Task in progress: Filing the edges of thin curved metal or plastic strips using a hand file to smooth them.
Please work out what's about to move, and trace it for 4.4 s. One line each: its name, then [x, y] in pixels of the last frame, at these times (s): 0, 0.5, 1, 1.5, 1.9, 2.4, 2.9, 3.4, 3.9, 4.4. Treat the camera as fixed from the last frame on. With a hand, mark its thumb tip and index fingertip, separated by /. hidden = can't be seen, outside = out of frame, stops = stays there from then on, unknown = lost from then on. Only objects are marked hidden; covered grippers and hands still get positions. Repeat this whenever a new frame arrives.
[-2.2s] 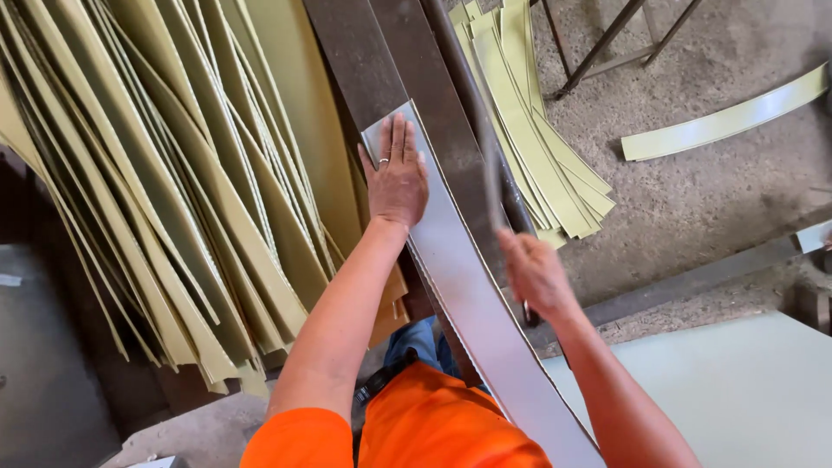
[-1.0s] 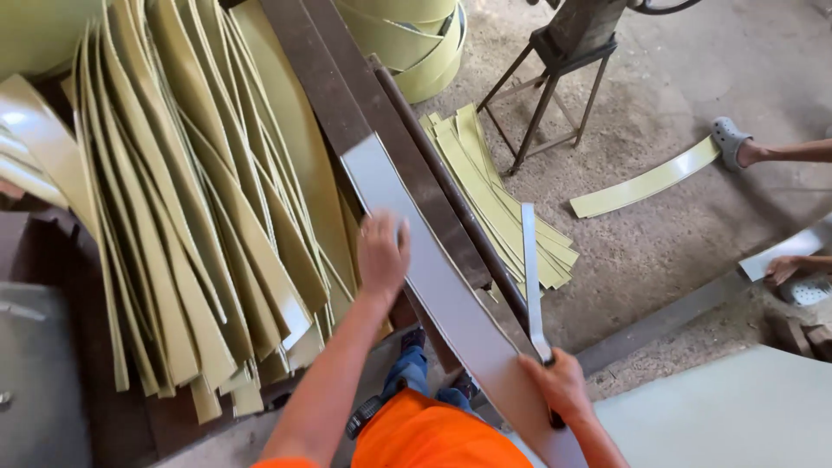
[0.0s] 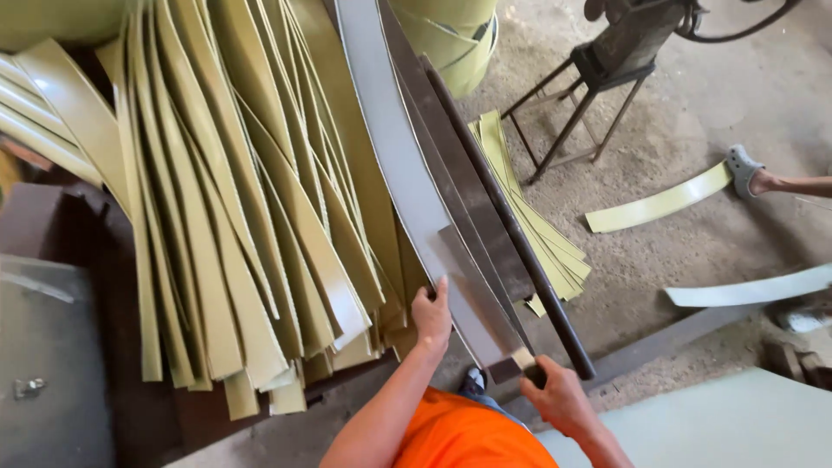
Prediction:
flat metal file with black handle: [489, 309] [481, 299] [511, 298] [520, 310] [525, 279] [534, 297] [536, 290] [510, 295] [488, 200] [523, 200]
left hand: [443, 279]/[441, 296] [448, 284]/[447, 298] [447, 267]/[437, 281] [448, 250]/[434, 279] [446, 251]/[433, 271] [447, 246]/[436, 271] [450, 258]/[444, 277] [445, 239]/[431, 252] [445, 233]/[435, 245] [446, 229]/[437, 243]
right hand: [520, 381]/[531, 381] [522, 367]/[536, 372] [549, 367]/[564, 383] [560, 381]/[574, 401] [557, 367]/[572, 386] [554, 376]/[572, 390] [557, 373]/[575, 388] [543, 354]/[556, 368] [508, 277]/[523, 291] [514, 291]/[532, 307]

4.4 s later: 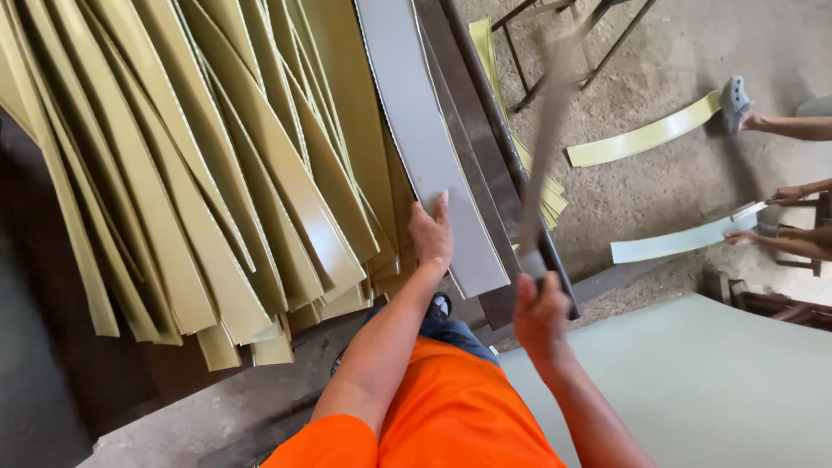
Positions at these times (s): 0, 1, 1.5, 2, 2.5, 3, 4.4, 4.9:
long curved gray metal strip: [410, 97] [429, 164] [435, 181] [437, 179] [450, 194] [454, 218] stops
flat metal file with black handle: [537, 175] [508, 261] [506, 174] [533, 206] [516, 239] [506, 276] [489, 203] [463, 155]
left hand: [444, 196]/[429, 208] [453, 220]/[409, 143] [452, 226]/[415, 147] [456, 225]/[417, 143] [471, 242]/[431, 165] [459, 224]/[427, 127] [446, 191]/[414, 114] [432, 165]/[398, 72]
right hand: [514, 277]/[528, 292] [529, 319]/[540, 327] [518, 269]/[534, 287] [521, 288]/[537, 301] [526, 295]/[542, 311] [520, 331]/[533, 347] [506, 253]/[522, 270] [482, 195]/[497, 208]

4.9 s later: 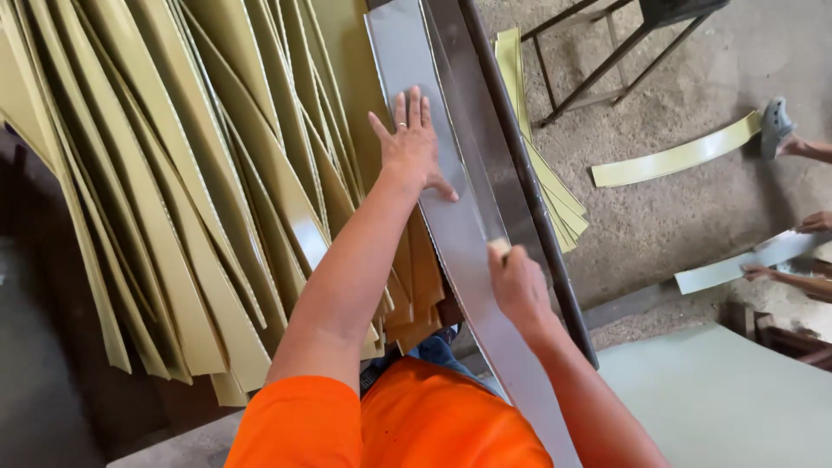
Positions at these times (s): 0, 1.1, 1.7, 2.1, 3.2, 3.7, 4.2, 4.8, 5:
long curved gray metal strip: [471, 266] [484, 270] [474, 247] [472, 254] [474, 271] [528, 317] [471, 211] [438, 116] [442, 133]
flat metal file with black handle: [484, 195] [514, 105] [488, 55] [461, 84] [547, 281] [640, 264] [612, 270] [544, 315] [552, 321]
left hand: [449, 205]/[420, 95] [441, 169]/[426, 53] [440, 169]/[418, 58] [438, 171]/[417, 59] [434, 170]/[418, 56] [469, 279]/[455, 243] [436, 298]/[405, 320] [486, 244]/[479, 213] [492, 248]/[489, 216]
right hand: [500, 243]/[515, 258] [513, 201]/[520, 230] [472, 143]/[490, 161] [471, 130]/[487, 149] [522, 335]/[545, 346] [625, 333]/[637, 348] [599, 339]/[614, 350] [563, 385]/[573, 389] [573, 384]/[572, 373]

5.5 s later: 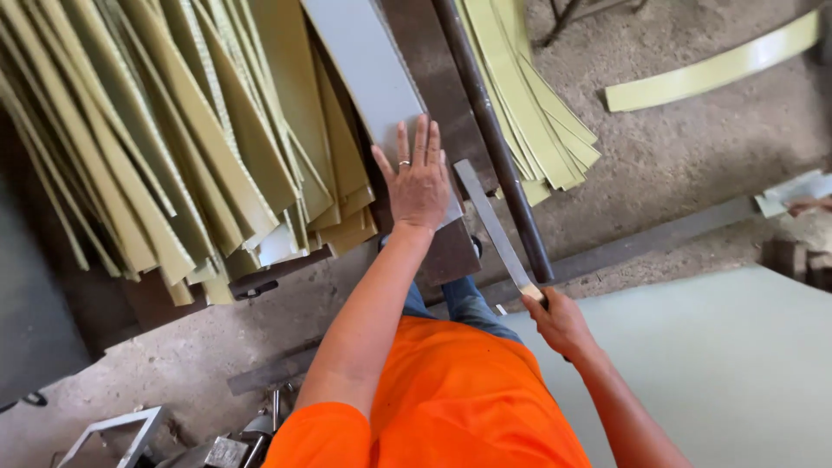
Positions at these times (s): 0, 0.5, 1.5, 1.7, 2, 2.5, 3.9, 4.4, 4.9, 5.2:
long curved gray metal strip: [364, 55] [355, 39] [364, 44] [371, 49] [370, 50] [371, 57] [368, 71] stops
flat metal file with black handle: [502, 244] [555, 326] [562, 256] [501, 251] [493, 254] [553, 184] [536, 189] [543, 149] [497, 179] [481, 186]
left hand: [442, 158]/[432, 124] [449, 171]/[438, 137] [441, 171]/[428, 140] [440, 170]/[427, 137] [443, 170]/[429, 140] [441, 175]/[431, 141] [409, 128]/[398, 97] [408, 132]/[394, 102] [410, 141]/[397, 105] [414, 141]/[402, 105]
right hand: [526, 301]/[533, 311] [553, 352]/[564, 384] [556, 294]/[564, 328] [522, 299]/[544, 323] [514, 291]/[530, 315] [552, 227]/[544, 264] [537, 249]/[534, 266] [519, 215]/[520, 244] [506, 209]/[516, 238] [486, 218]/[503, 245]

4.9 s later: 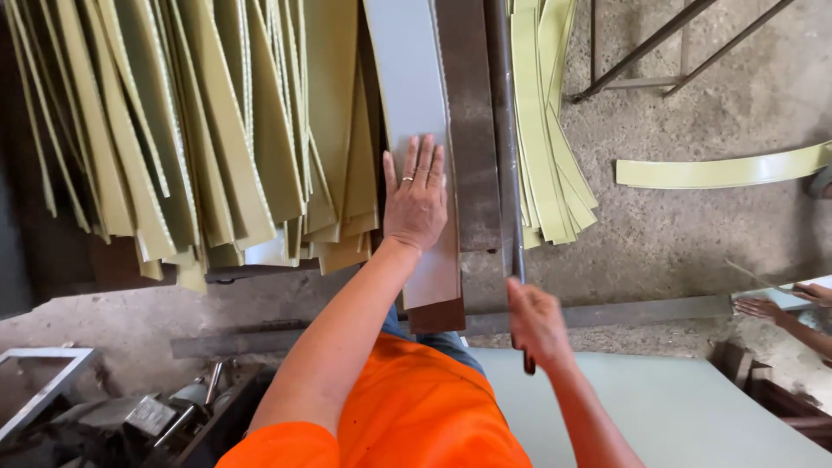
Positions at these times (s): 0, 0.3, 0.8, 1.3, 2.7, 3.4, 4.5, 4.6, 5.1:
long curved gray metal strip: [413, 107] [417, 107] [435, 142] [411, 193] [418, 196] [431, 218] [439, 236] [438, 247] [436, 315]
flat metal file with black handle: [515, 247] [496, 249] [546, 268] [519, 380] [463, 364] [547, 362] [517, 290] [525, 305] [512, 379]
left hand: [440, 185]/[437, 147] [444, 186]/[442, 148] [485, 187]/[484, 128] [454, 330]/[448, 243] [443, 340]/[451, 241] [452, 301]/[447, 196] [456, 301]/[452, 199] [445, 293]/[432, 189] [446, 322]/[444, 211]
right hand: [515, 280]/[517, 309] [493, 282]/[502, 312] [496, 342]/[519, 361] [475, 442]/[493, 466] [479, 415]/[483, 444] [526, 381]/[518, 413] [471, 346]/[490, 375] [476, 363]/[492, 391] [464, 428]/[475, 457]

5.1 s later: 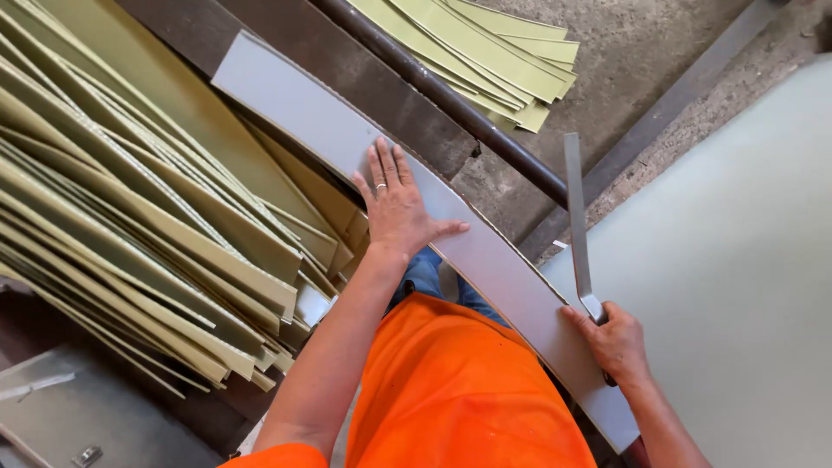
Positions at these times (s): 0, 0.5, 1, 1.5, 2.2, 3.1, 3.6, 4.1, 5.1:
long curved gray metal strip: [462, 237] [461, 238] [453, 223] [463, 236] [458, 232] [476, 237] [497, 280] [491, 278] [489, 289]
flat metal file with black handle: [578, 241] [533, 264] [598, 238] [525, 236] [516, 201] [529, 198] [565, 243] [587, 222] [529, 140]
left hand: [467, 233]/[392, 146] [466, 231]/[393, 145] [471, 229]/[394, 144] [473, 228]/[399, 145] [445, 197]/[365, 116] [447, 202]/[373, 120] [439, 203]/[363, 114] [440, 206]/[363, 118] [430, 192]/[361, 103]
right hand: [566, 312]/[596, 330] [572, 307]/[599, 329] [594, 268]/[610, 301] [563, 271]/[597, 292] [562, 237]/[594, 253] [532, 267]/[570, 279] [580, 307]/[607, 325] [595, 243]/[612, 277] [545, 224]/[582, 233]

